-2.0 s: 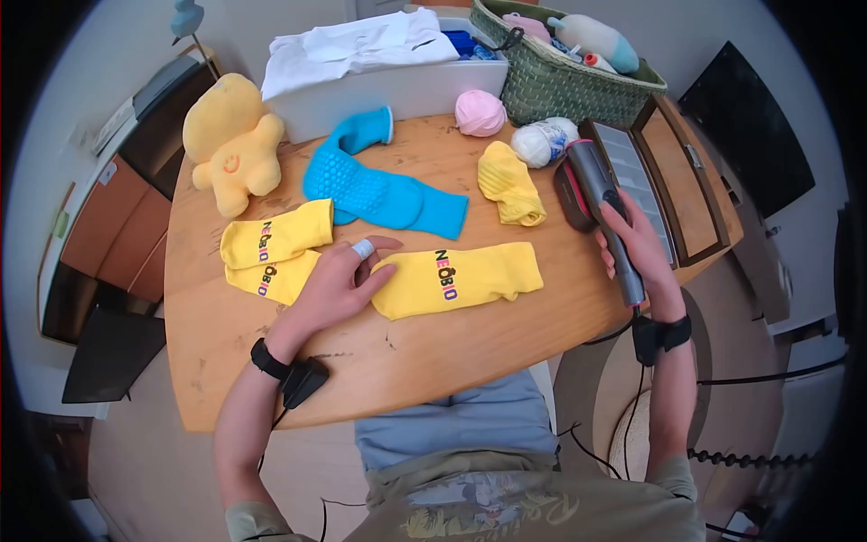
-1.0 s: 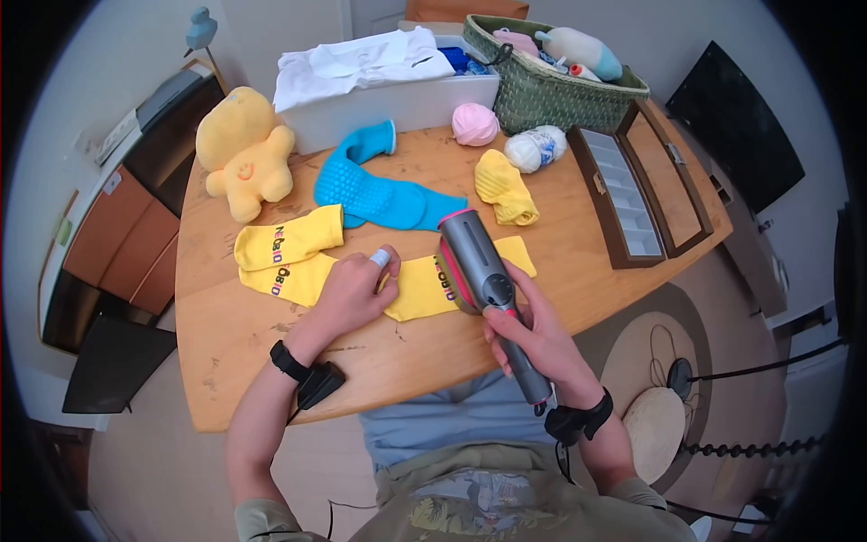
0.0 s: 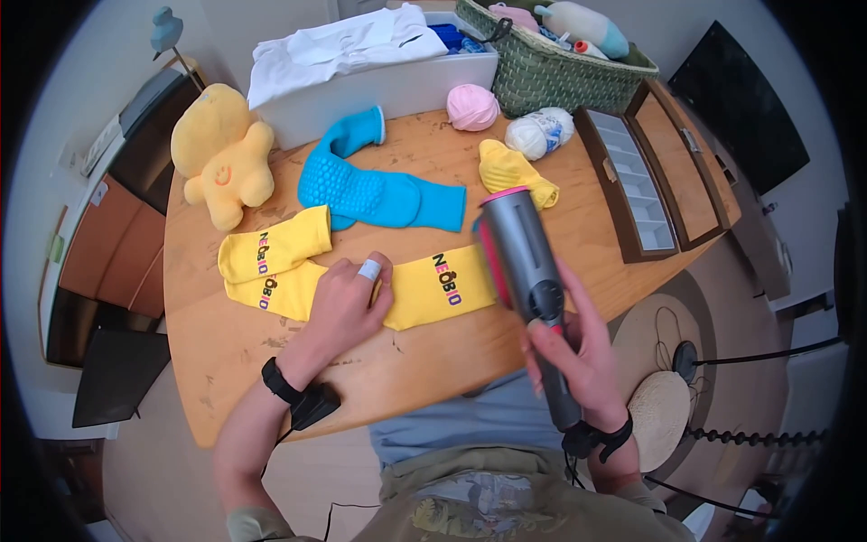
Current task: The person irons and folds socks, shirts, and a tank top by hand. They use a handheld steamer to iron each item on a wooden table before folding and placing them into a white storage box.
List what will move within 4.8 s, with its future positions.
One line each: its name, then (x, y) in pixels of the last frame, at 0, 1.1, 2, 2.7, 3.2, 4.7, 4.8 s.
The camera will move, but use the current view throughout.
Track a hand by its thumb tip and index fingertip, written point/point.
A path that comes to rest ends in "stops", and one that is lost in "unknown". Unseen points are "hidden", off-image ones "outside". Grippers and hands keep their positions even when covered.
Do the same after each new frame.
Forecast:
gray and pink handheld steamer: (528, 268) (560, 250) (449, 278) (443, 287) (483, 270) (597, 235) (600, 235)
yellow NEOBIO sock: (454, 280) (454, 279) (476, 266) (474, 270) (440, 285) (458, 279) (459, 279)
right hand: (533, 329)/(553, 256) (560, 289)/(573, 248) (470, 324)/(473, 267) (468, 341)/(462, 274) (504, 317)/(500, 259) (618, 267)/(610, 234) (621, 265)/(614, 234)

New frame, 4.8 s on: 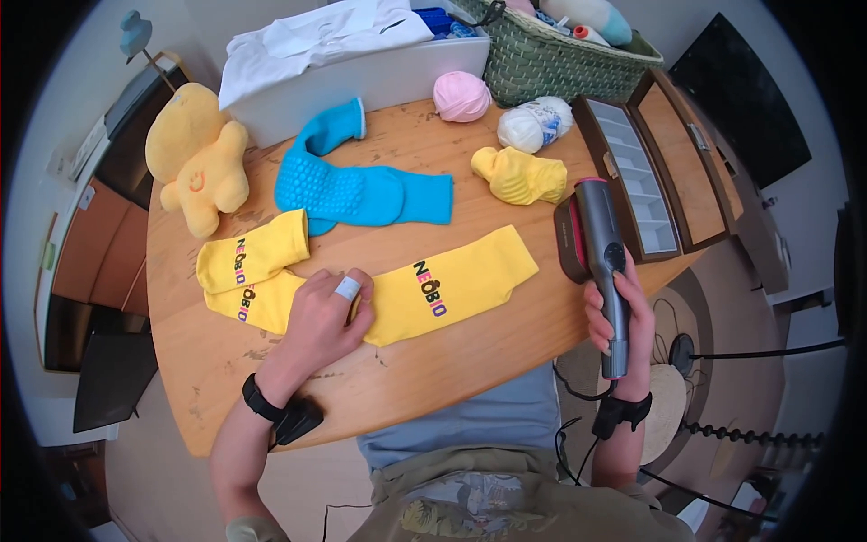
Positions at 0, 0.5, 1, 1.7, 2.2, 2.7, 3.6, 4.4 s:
gray and pink handheld steamer: (600, 240) (610, 213) (609, 205) stops
yellow NEOBIO sock: (446, 285) (446, 286) (445, 286) (442, 279) (434, 280) (434, 280) (439, 283) (480, 152)
yellow NEOBIO sock: (253, 252) (253, 252) (253, 252) (253, 252) (253, 252) (253, 252) (253, 249) (339, 278)
left hand: (365, 302)/(363, 295) (366, 300)/(365, 295) (362, 299)/(362, 297) (355, 278)/(350, 263) (339, 274)/(333, 268) (292, 263)/(283, 213) (280, 258)/(269, 244) (290, 250)/(319, 233)
right hand: (621, 274)/(615, 238) (634, 236)/(621, 206) (629, 230)/(624, 205) (632, 265)/(635, 228) (431, 343)/(413, 292) (445, 340)/(430, 299) (461, 324)/(453, 302) (494, 145)/(499, 106)

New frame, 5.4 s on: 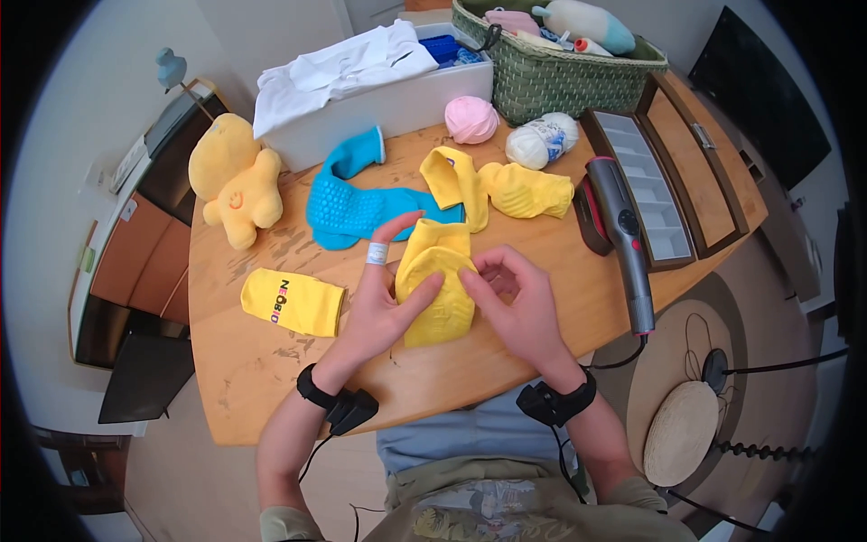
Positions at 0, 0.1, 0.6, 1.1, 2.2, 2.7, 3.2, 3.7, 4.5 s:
yellow NEOBIO sock: (436, 282) (436, 290) (440, 301) (445, 301) (484, 308) stops
left hand: (441, 280)/(418, 217) (439, 288)/(422, 225) (448, 305)/(435, 237) (441, 307)/(430, 235) (446, 332)/(471, 304) (432, 342)/(455, 324) (428, 341)/(455, 327) (405, 296)/(401, 276) (413, 298)/(403, 270)
right hand: (462, 276)/(471, 272) (460, 284)/(464, 283) (458, 307)/(466, 305) (467, 304)/(470, 297) (523, 326)/(513, 298) (648, 263)/(646, 247) (632, 247)/(636, 221) (633, 248)/(636, 222) (631, 266)/(636, 240)

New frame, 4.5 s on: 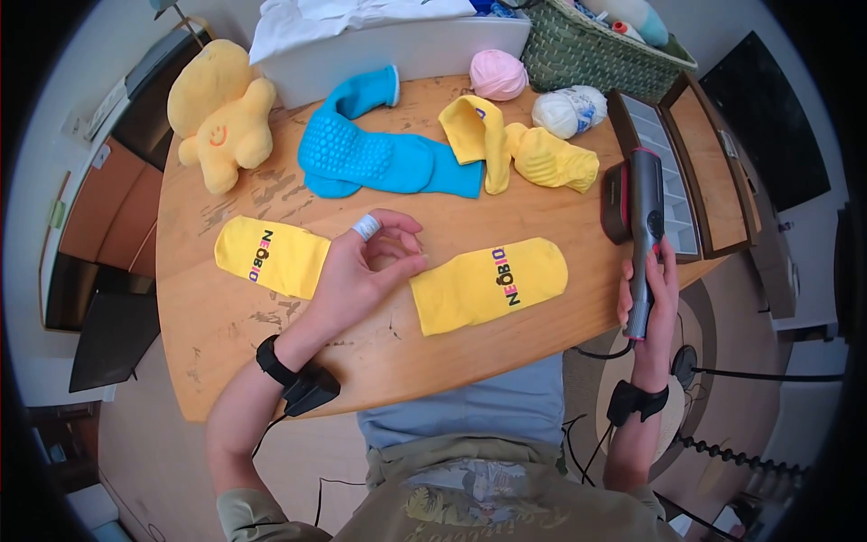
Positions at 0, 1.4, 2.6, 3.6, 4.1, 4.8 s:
gray and pink handheld steamer: (645, 213) (521, 282) (620, 237) (528, 276) (607, 246) (636, 214)
yellow NEOBIO sock: (489, 283) (467, 289) (492, 284) (471, 289) (492, 283) (491, 281)
left hand: (424, 262)/(415, 229) (429, 284)/(431, 264) (430, 294)/(444, 273) (415, 292)/(409, 288) (415, 291)/(408, 286) (421, 277)/(408, 276)
right hand: (654, 256)/(656, 230) (540, 365)/(553, 296) (627, 302)/(641, 258) (550, 360)/(561, 291) (620, 306)/(624, 266) (653, 260)/(652, 232)

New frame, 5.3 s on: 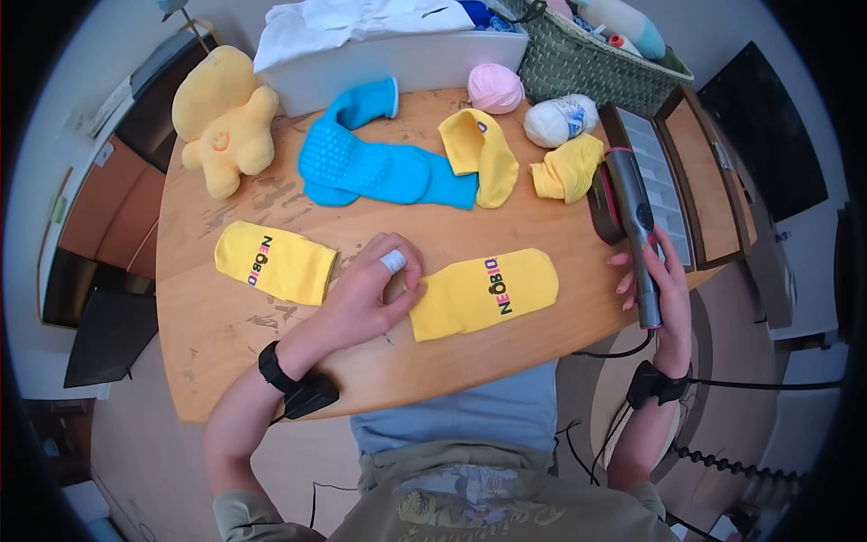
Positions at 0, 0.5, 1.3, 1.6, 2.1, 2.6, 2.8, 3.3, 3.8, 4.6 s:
yellow NEOBIO sock: (485, 290) (482, 292) (482, 292) (482, 292) (482, 292) (482, 292) (482, 292) (482, 295) (570, 246) (567, 232)
yellow NEOBIO sock: (275, 262) (275, 262) (275, 262) (275, 262) (275, 262) (275, 262) (275, 262) (266, 254) (512, 266) (413, 289)
left hand: (417, 288)/(404, 285) (417, 288)/(403, 284) (418, 290)/(403, 286) (414, 287)/(416, 268) (415, 283)/(423, 261) (388, 257)/(393, 251) (369, 238)/(368, 234) (322, 273)/(306, 262) (469, 275)/(497, 241) (328, 254)/(352, 249)
right hand: (647, 245)/(646, 220) (666, 262)/(680, 230) (643, 273)/(661, 236) (643, 273)/(666, 238) (681, 283)/(699, 256) (483, 276)/(485, 233) (465, 289)/(463, 243) (467, 313)/(474, 275) (583, 248)/(588, 243) (596, 249)/(605, 225)

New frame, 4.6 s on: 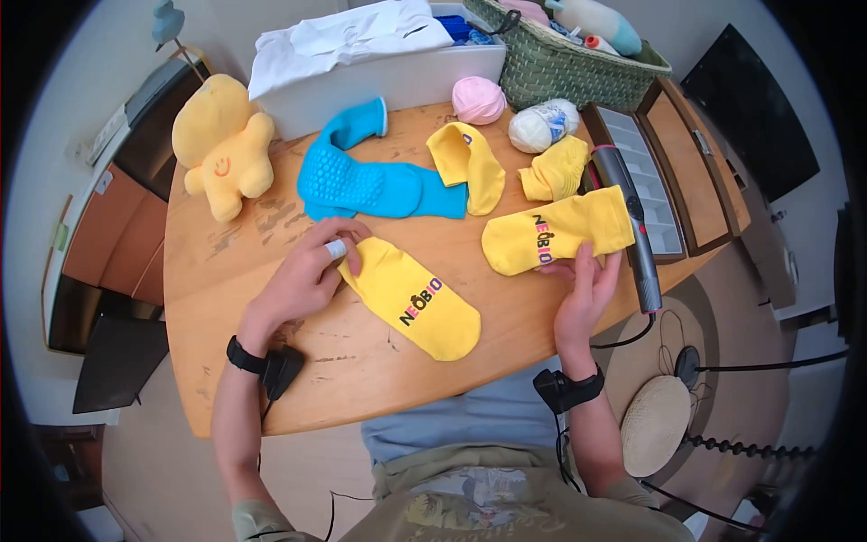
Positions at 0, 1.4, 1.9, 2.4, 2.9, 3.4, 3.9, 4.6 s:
gray and pink handheld steamer: (625, 199) (625, 199) (619, 200) (622, 203) (558, 239) (451, 290) (564, 246) (618, 216)
yellow NEOBIO sock: (555, 232) (439, 147) stops
yellow NEOBIO sock: (413, 297) (456, 282) (455, 278) (453, 282) (456, 282) (477, 267) (455, 286) (456, 286)
left hand: (331, 268)/(352, 262) (375, 312)/(398, 309) (388, 305)/(405, 288) (398, 312)/(414, 289) (398, 312)/(396, 296) (397, 322)/(391, 315) stops
right hand: (583, 244)/(591, 221) (513, 276)/(521, 256) (643, 217)/(654, 202) (625, 228)/(635, 197) (581, 301)/(591, 227) (480, 356)/(484, 276) (570, 294)/(590, 241) (628, 250)/(638, 212)

